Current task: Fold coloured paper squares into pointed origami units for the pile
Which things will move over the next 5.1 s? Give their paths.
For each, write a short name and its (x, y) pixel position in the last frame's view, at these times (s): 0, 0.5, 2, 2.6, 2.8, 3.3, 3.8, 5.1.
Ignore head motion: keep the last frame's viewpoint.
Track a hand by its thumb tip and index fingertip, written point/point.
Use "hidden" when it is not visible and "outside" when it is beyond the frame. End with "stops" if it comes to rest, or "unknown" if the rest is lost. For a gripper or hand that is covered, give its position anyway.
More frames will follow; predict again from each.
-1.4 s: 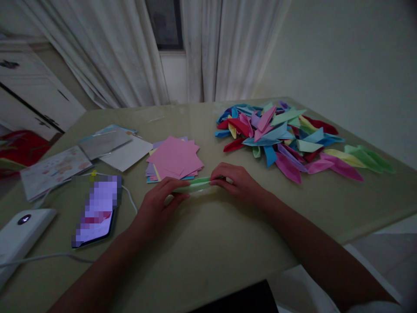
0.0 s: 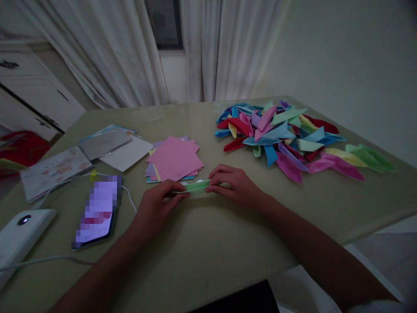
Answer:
light green folded origami unit: (197, 186) (196, 184) (268, 127) hidden hidden hidden hidden hidden
pink paper square: (175, 156) (175, 156) (175, 156) (177, 162) (176, 163) (196, 168) (189, 171) (197, 202)
left hand: (186, 194)/(184, 192) (183, 190)/(183, 190) (183, 187)/(184, 169) (175, 184)/(178, 184) (170, 181)/(173, 181) (179, 190)/(180, 187) (172, 179)/(161, 159) (194, 198)/(196, 195)
right hand: (207, 191)/(209, 190) (210, 184)/(208, 187) (292, 135)/(286, 136) (245, 133)/(243, 133) (209, 155)/(207, 148) (211, 172)/(207, 168) (211, 180)/(209, 175) (203, 180)/(203, 163)

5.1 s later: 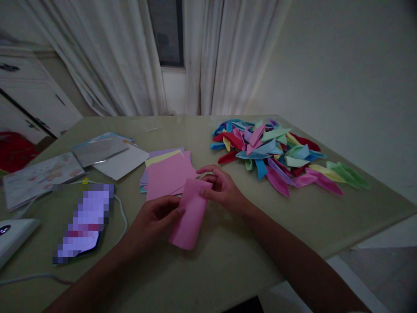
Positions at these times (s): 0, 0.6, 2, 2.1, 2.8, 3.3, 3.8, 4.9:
pink paper square: (191, 213) (189, 237) (189, 239) (189, 238) (189, 233) (189, 242) (174, 199) (194, 199)
left hand: (188, 209)/(190, 207) (181, 204)/(181, 206) (179, 203)/(179, 199) (179, 203)/(179, 199) (176, 198)/(172, 195) (178, 198)/(181, 190) (153, 182)/(153, 183) (170, 197)/(163, 196)
right hand: (197, 192)/(198, 175) (192, 209)/(188, 188) (193, 208)/(187, 189) (193, 208)/(187, 189) (194, 188)/(195, 196) (188, 206)/(202, 217) (196, 197)/(199, 207) (203, 178)/(208, 185)

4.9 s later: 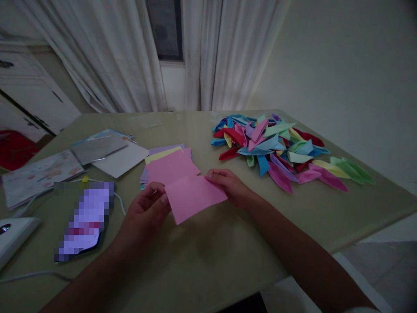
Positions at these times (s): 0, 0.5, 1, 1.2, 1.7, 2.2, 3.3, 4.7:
pink paper square: (195, 197) (195, 192) (194, 191) (194, 192) (193, 193) (193, 193) (205, 173) (221, 150)
stack of coloured paper squares: (168, 167) (168, 167) (168, 167) (168, 167) (168, 167) (168, 167) (168, 167) (173, 159)
left hand: (170, 195)/(164, 194) (168, 194)/(159, 196) (169, 191)/(161, 196) (170, 192)/(164, 195) (168, 195)/(171, 203) (167, 195)/(169, 202) (177, 195)/(175, 177) (171, 173)/(179, 156)
right hand: (204, 175)/(209, 182) (204, 172)/(210, 177) (203, 173)/(206, 175) (202, 175)/(206, 175) (200, 177)/(205, 175) (200, 178)/(204, 174) (219, 166)/(222, 151) (235, 154)/(240, 147)

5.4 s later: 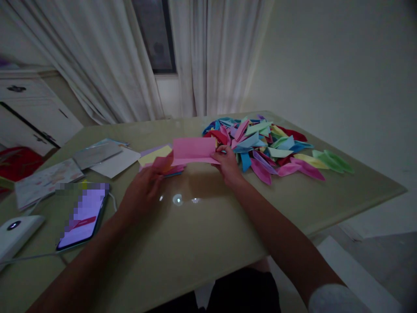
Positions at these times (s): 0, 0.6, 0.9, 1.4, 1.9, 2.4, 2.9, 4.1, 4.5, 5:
pink paper square: (195, 152) (183, 170) (180, 169) (173, 168) (178, 169) (174, 164) (177, 171) (180, 171) (178, 171) (174, 171)
stack of coloured paper squares: (159, 161) (143, 157) stops
left hand: (161, 177)/(163, 173) (168, 192)/(173, 180) (171, 187)/(172, 187) (162, 178)/(165, 183) (162, 178)/(163, 175) (162, 177)/(153, 167) (162, 176)/(162, 179) (175, 187)/(173, 191) (178, 189)/(175, 195) (169, 184)/(169, 189)
right hand: (210, 153)/(219, 151) (197, 162)/(207, 160) (195, 162)/(204, 160) (187, 181)/(187, 170) (189, 168)/(192, 177) (188, 169)/(195, 167) (188, 170)/(199, 156) (182, 172)/(182, 188) (189, 163)/(192, 180) (193, 159)/(198, 175)

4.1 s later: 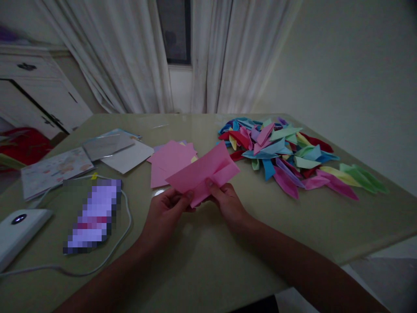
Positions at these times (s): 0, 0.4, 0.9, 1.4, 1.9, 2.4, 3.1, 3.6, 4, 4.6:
pink paper square: (203, 176) (200, 174) (195, 174) (170, 188) (190, 190) (209, 207) (198, 185) (193, 181) (194, 179) (195, 184)
left hand: (198, 193)/(193, 197) (200, 196)/(195, 201) (191, 189)/(188, 194) (189, 189)/(193, 196) (166, 171)/(187, 181) (200, 210)/(201, 191) (189, 189)/(188, 192) (184, 185)/(178, 177) (180, 181)/(176, 176) (182, 184)/(178, 179)
right hand: (207, 177)/(202, 194) (215, 168)/(213, 185) (219, 163)/(220, 180) (203, 181)/(201, 201) (210, 178)/(212, 184) (200, 201)/(204, 186) (211, 181)/(222, 171) (210, 181)/(213, 183) (208, 181)/(222, 176) (207, 179)/(209, 178)

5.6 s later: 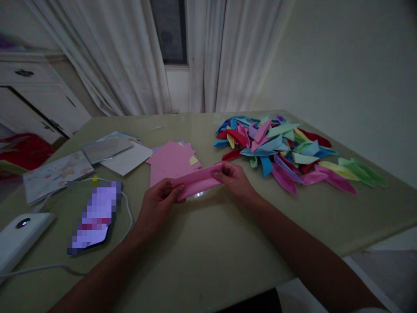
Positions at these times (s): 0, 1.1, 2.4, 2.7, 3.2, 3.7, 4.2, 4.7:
pink paper square: (198, 181) (196, 180) (205, 179) (206, 179) (206, 179) (206, 180) (201, 176) (194, 171)
left hand: (187, 185)/(182, 190) (184, 186)/(183, 188) (191, 189)/(189, 199) (182, 185)/(188, 197) (190, 189)/(189, 199) (192, 192)/(192, 201) (188, 189)/(187, 199) (184, 184)/(183, 190)
right hand: (209, 173)/(212, 173) (212, 167)/(212, 167) (195, 192)/(204, 193) (197, 190)/(205, 190) (196, 191)/(203, 190) (193, 193)/(200, 190) (206, 173)/(210, 188) (234, 147)/(227, 162)

